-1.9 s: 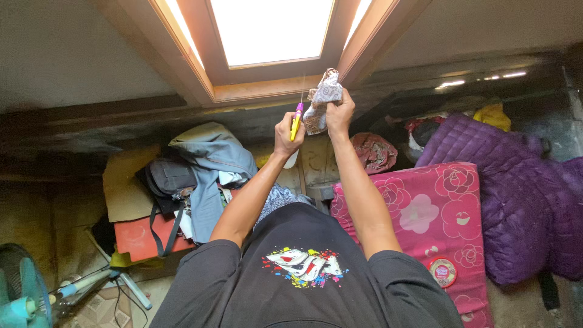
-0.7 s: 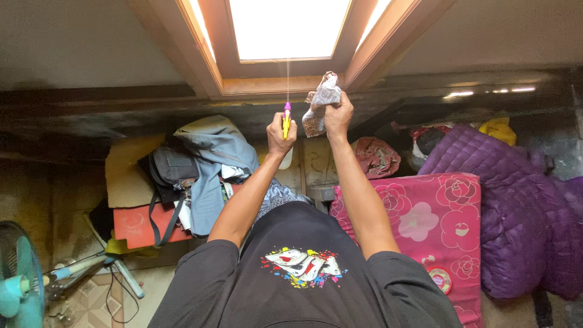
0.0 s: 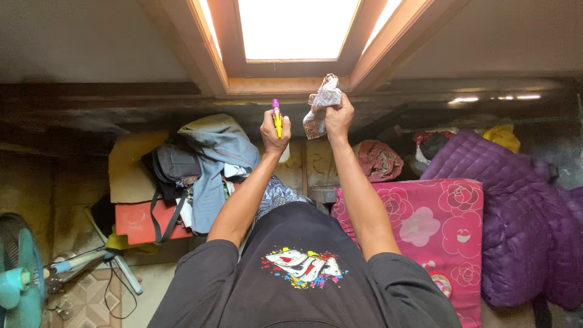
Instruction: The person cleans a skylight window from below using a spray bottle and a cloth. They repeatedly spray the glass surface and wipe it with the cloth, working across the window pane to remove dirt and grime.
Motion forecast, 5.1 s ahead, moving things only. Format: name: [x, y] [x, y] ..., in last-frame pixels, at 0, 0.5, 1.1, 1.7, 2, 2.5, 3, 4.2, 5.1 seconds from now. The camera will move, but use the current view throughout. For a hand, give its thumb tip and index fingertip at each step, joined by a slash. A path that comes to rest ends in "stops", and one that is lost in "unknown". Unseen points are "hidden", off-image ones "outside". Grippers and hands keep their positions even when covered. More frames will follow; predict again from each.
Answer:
spray bottle with yellow and purple nozzle: [278, 126] [278, 121] [291, 122] [300, 108] [295, 91] [290, 54] [288, 53] [292, 60] [294, 56]
patterned cleaning cloth: [322, 102] [320, 100] [324, 104] [335, 95] [327, 78] [343, 39] [345, 11] [330, 49] outside
left hand: [285, 117]/[278, 113] [286, 112]/[277, 108] [300, 113]/[292, 110] [310, 97]/[302, 94] [303, 84]/[298, 71] [296, 52]/[293, 27] [296, 48]/[294, 25] [297, 58]/[299, 37] [300, 53]/[302, 33]
right hand: [328, 102]/[328, 91] [326, 98]/[325, 90] [330, 104]/[329, 94] [342, 94]/[341, 85] [334, 78]/[335, 67] [347, 33]/[363, 27] [340, 15]/[357, 3] [323, 48]/[343, 40] outside

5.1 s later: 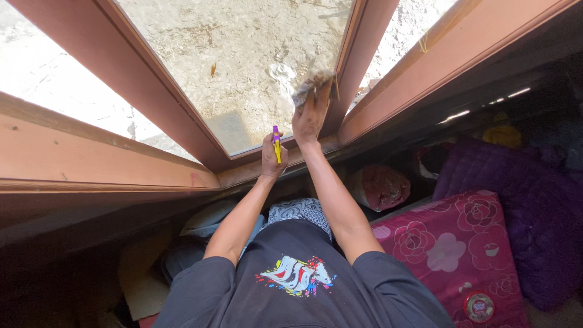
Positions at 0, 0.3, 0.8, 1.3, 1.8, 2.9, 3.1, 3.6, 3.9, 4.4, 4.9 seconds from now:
spray bottle with yellow and purple nozzle: [277, 150] [279, 147] [280, 134] [280, 125] [280, 120] [282, 124] [279, 124] [277, 123] [279, 126] [272, 124] [263, 125]
patterned cleaning cloth: [314, 91] [309, 73] [326, 44] [327, 29] [329, 21] outside outside outside outside outside outside
left hand: [281, 146]/[277, 132] [282, 143]/[278, 129] [285, 130]/[280, 115] [284, 119]/[279, 102] [285, 115]/[280, 98] [286, 119]/[283, 104] [284, 118]/[280, 104] [282, 118]/[278, 102] [284, 120]/[280, 105] [277, 119]/[272, 104] [267, 118]/[262, 104]
right hand: [300, 96]/[311, 81] [298, 82]/[300, 62] [307, 54]/[322, 31] [308, 39]/[322, 13] [311, 32]/[326, 6] outside outside outside unknown

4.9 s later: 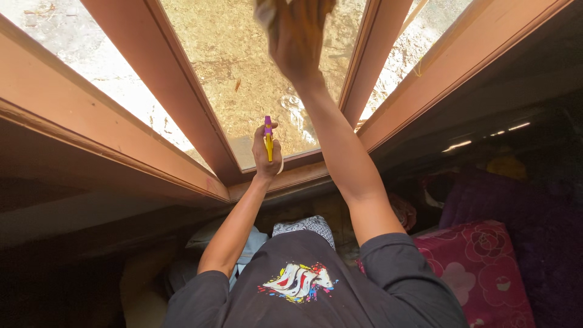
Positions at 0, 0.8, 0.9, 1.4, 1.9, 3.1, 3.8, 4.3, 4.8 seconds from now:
spray bottle with yellow and purple nozzle: [269, 146] [268, 143] [268, 143] [265, 142] [261, 141] [273, 145] [276, 145] [265, 146] [254, 150]
patterned cleaning cloth: [307, 2] outside outside outside [212, 2] [334, 25] [310, 67] [302, 73] [279, 61]
left hand: [273, 139]/[270, 125] [272, 140]/[269, 122] [272, 139]/[269, 122] [268, 137]/[267, 121] [266, 135]/[262, 120] [276, 140]/[275, 124] [280, 142]/[280, 125] [270, 142]/[268, 125] [258, 145]/[255, 129]

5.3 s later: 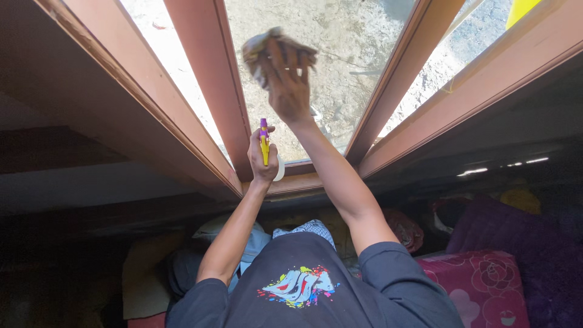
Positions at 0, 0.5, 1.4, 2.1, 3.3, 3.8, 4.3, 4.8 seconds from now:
spray bottle with yellow and purple nozzle: [266, 149] [264, 149] [286, 152] [287, 152] [262, 156] [252, 160] [260, 155] [269, 154]
patterned cleaning cloth: [276, 56] [265, 79] [331, 94] [334, 79] [284, 86] [258, 98] [260, 70] [297, 64]
left hand: [271, 144]/[266, 128] [269, 145]/[265, 127] [291, 147]/[290, 130] [292, 148]/[292, 131] [267, 151]/[262, 135] [256, 153]/[251, 137] [264, 150]/[258, 133] [274, 149]/[269, 131]
right hand: [269, 70]/[260, 54] [266, 92]/[253, 82] [316, 102]/[324, 82] [319, 90]/[329, 69] [277, 99]/[273, 83] [257, 112]/[249, 100] [256, 89]/[245, 74] [285, 78]/[283, 57]

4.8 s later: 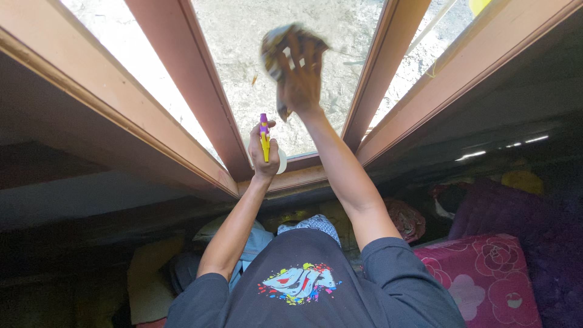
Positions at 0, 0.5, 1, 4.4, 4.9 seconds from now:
spray bottle with yellow and purple nozzle: [266, 146] [285, 137] [287, 123] [278, 104] [266, 102]
patterned cleaning cloth: [291, 55] [321, 22] outside hidden hidden
left hand: [271, 140]/[266, 122] [290, 132]/[287, 112] [290, 118]/[289, 99] [284, 98]/[281, 77] [270, 98]/[265, 77]
right hand: [280, 70]/[277, 48] [305, 38]/[309, 9] outside unknown

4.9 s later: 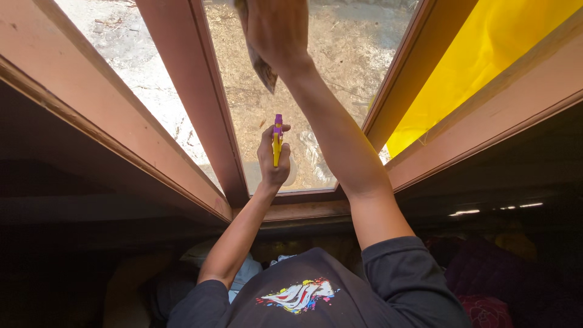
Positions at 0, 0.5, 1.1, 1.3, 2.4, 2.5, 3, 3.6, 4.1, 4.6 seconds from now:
spray bottle with yellow and purple nozzle: [277, 149] [273, 153] [283, 166] [286, 169] [302, 206] [301, 205] [304, 207] [304, 212] [306, 218] [275, 211]
patterned cleaning cloth: hidden hidden [358, 91] [347, 105] [345, 149] [330, 159] [328, 167] [331, 163] [326, 176] [313, 170]
left hand: [282, 145]/[279, 127] [278, 149]/[277, 132] [289, 162]/[286, 145] [292, 165]/[290, 149] [306, 201]/[305, 186] [304, 201]/[303, 185] [308, 202]/[305, 188] [309, 209]/[305, 191] [309, 215]/[309, 198] [282, 202]/[279, 187]

